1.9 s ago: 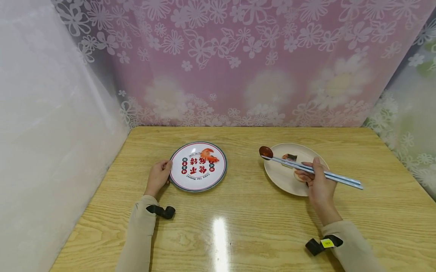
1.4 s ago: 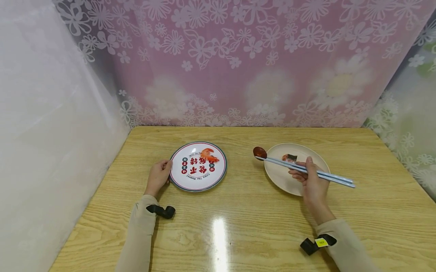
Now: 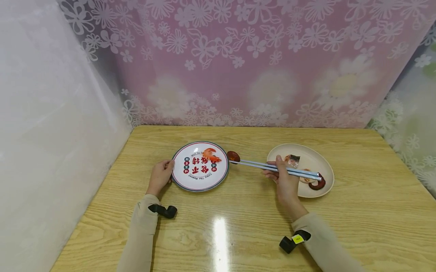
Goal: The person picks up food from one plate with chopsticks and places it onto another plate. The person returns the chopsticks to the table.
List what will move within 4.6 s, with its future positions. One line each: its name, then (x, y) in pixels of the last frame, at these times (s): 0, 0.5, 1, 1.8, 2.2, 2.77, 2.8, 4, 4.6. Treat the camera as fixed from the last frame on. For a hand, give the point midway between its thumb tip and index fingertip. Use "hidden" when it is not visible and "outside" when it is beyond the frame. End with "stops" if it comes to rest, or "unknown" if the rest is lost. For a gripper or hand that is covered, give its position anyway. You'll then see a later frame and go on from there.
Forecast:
pair of light blue chopsticks: (276, 168) (259, 166) (253, 167) (251, 168) (250, 168) (254, 170) (254, 170) (274, 172) (320, 180)
round brown mushroom cap: (233, 157) (219, 157) (215, 158) (213, 161) (213, 165) (212, 167) stops
right hand: (276, 158) (260, 157) (256, 158) (254, 159) (254, 160) (258, 161) (258, 161) (276, 162) (321, 169)

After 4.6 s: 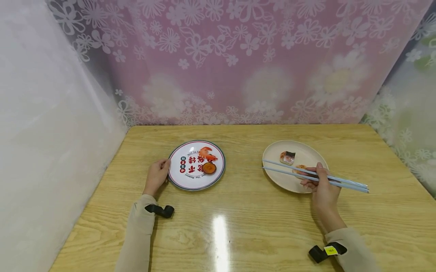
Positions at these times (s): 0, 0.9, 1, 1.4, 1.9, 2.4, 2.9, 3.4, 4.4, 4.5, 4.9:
pair of light blue chopsticks: (315, 176) (348, 186) (349, 186) (354, 190) (359, 190) (365, 192) (363, 193) (352, 192) (348, 170) (343, 162) (342, 157)
right hand: (316, 165) (350, 173) (351, 174) (355, 177) (361, 179) (363, 179) (354, 180) (346, 182) (334, 164) (331, 157) (336, 147)

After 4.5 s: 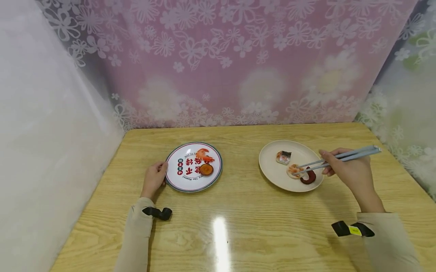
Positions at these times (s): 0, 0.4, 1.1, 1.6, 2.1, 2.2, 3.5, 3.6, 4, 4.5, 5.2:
pair of light blue chopsticks: (336, 159) (335, 155) (343, 164) (341, 165) (335, 166) (334, 166) (324, 163) (323, 163) (320, 161) (319, 163) (313, 162)
pale lotus root slice: (295, 172) (296, 167) (285, 160) (283, 158) (280, 157) (279, 157) (271, 155) (271, 155) (269, 155) (267, 156) (263, 157)
right hand: (324, 155) (328, 145) (340, 153) (337, 153) (333, 155) (332, 155) (323, 152) (323, 153) (319, 150) (318, 151) (312, 151)

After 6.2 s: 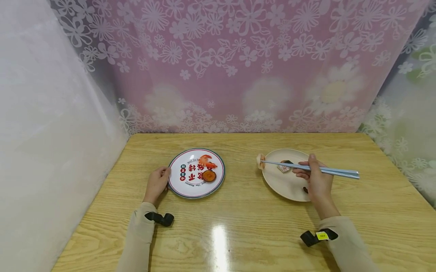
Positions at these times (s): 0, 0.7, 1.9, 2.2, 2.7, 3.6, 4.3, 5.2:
pair of light blue chopsticks: (311, 168) (305, 168) (290, 169) (288, 169) (284, 169) (274, 168) (271, 169) (255, 171)
pale lotus root slice: (261, 162) (256, 161) (243, 166) (242, 166) (238, 167) (229, 168) (227, 169) (212, 175)
right hand: (308, 158) (304, 158) (291, 159) (289, 159) (284, 160) (274, 159) (271, 159) (254, 163)

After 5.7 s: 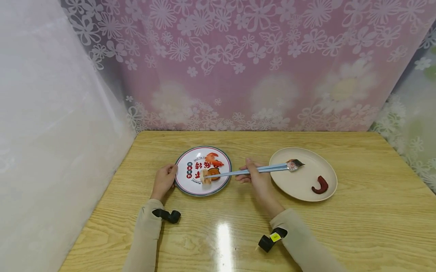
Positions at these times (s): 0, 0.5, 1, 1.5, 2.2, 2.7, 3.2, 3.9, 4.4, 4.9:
pair of light blue chopsticks: (247, 172) (237, 174) (234, 175) (232, 176) (232, 175) (237, 173) (248, 168) (298, 165) (317, 170) (302, 168)
pale lotus root slice: (206, 178) (199, 179) (199, 177) (197, 178) stops
right hand: (248, 163) (237, 165) (234, 168) (232, 169) (231, 170) (235, 167) (248, 162) (297, 158) (312, 161) (298, 162)

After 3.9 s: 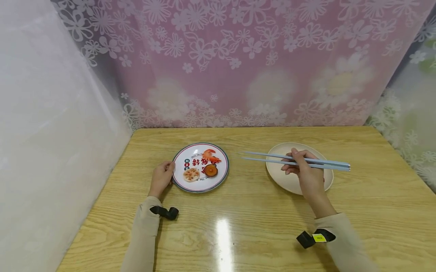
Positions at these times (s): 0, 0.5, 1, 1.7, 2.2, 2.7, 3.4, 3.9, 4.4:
pair of light blue chopsticks: (295, 160) (314, 165) (299, 164) (303, 164) (306, 164) (317, 163) (341, 163) (347, 164) (344, 151)
right hand: (293, 154) (309, 157) (295, 157) (300, 156) (305, 155) (313, 154) (337, 153) (341, 155) (337, 145)

